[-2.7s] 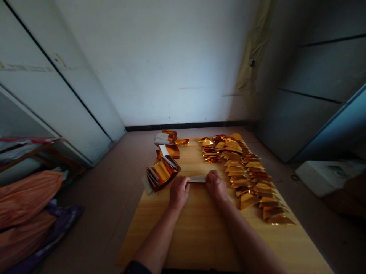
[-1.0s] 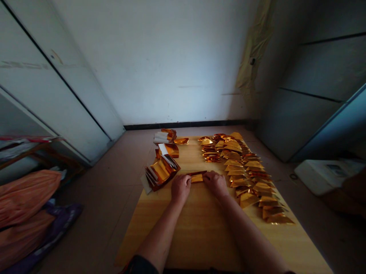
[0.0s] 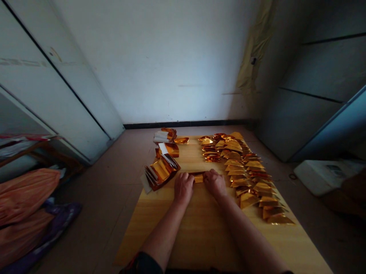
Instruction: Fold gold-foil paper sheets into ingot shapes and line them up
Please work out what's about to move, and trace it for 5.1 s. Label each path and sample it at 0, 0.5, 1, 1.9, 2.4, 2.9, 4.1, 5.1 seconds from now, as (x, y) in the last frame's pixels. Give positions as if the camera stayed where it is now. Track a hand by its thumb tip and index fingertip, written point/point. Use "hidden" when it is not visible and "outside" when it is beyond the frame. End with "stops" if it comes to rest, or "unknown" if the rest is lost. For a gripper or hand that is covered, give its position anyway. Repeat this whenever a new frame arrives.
gold foil paper sheet: (198, 177) (198, 177) (198, 178) (198, 178) (198, 180) (197, 179) (199, 183) (198, 185)
left hand: (190, 180)/(192, 181) (192, 181)/(192, 181) (190, 182)/(192, 181) (189, 183)/(193, 180) (189, 186)/(192, 186) (189, 182)/(190, 176) (194, 190)/(196, 186) (192, 186)/(194, 178)
right hand: (206, 177)/(205, 178) (201, 179)/(205, 179) (207, 180)/(205, 179) (210, 179)/(207, 176) (206, 182)/(205, 176) (208, 181)/(206, 180) (209, 186)/(207, 188) (204, 185)/(202, 186)

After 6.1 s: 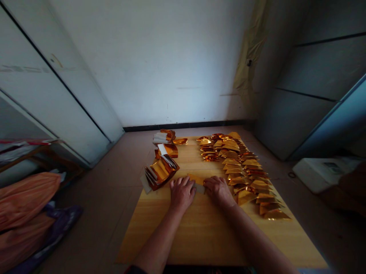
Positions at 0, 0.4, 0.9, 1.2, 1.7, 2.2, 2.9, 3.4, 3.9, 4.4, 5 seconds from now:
right hand: (206, 187)/(203, 188) (204, 190)/(201, 186) (203, 189)/(202, 186) (202, 189)/(202, 186) (204, 190)/(201, 186) (202, 184)/(202, 186) (201, 184)/(201, 186) (200, 183)/(200, 184) (201, 183)/(202, 184) (205, 184)/(201, 184) (205, 184)/(200, 185)

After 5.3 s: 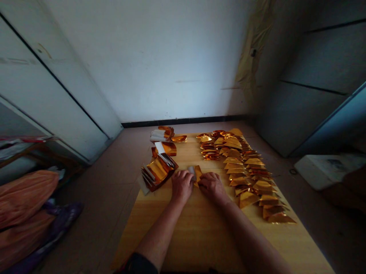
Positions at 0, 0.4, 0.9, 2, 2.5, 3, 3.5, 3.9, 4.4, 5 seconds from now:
left hand: (191, 181)/(194, 177) (190, 188)/(196, 185) (195, 189)/(196, 185) (190, 190)/(195, 187) (189, 192)/(195, 188) (189, 194)/(194, 188) (189, 195)/(196, 187) (191, 196)/(196, 189) (190, 196)/(196, 189) (188, 183)/(190, 183)

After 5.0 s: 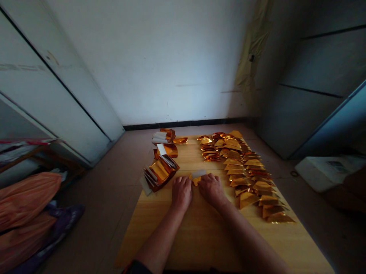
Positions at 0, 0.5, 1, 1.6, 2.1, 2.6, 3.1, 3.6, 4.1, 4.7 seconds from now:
left hand: (190, 184)/(192, 184) (191, 183)/(192, 186) (193, 185)/(196, 184) (195, 187)/(196, 187) (194, 190)/(197, 188) (194, 194)/(198, 191) (195, 194)/(197, 192) (195, 196)/(202, 186) (196, 195)/(201, 189) (196, 190)/(195, 189)
right hand: (200, 186)/(200, 188) (199, 191)/(196, 192) (202, 192)/(201, 193) (203, 190)/(202, 191) (206, 187)/(204, 188) (206, 183)/(207, 185) (204, 183)/(207, 184) (205, 184)/(206, 184) (210, 182)/(206, 181) (205, 196)/(202, 195)

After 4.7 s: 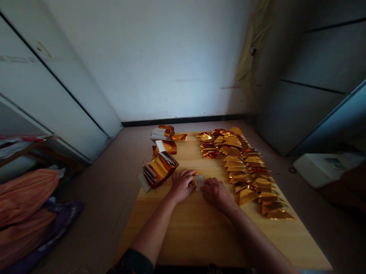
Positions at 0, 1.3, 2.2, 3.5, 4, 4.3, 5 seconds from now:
right hand: (204, 193)/(201, 191) (201, 186)/(199, 188) (200, 183)/(200, 184) (204, 182)/(203, 181) (200, 188)/(198, 190) (202, 190)/(203, 191) (203, 184)/(205, 185)

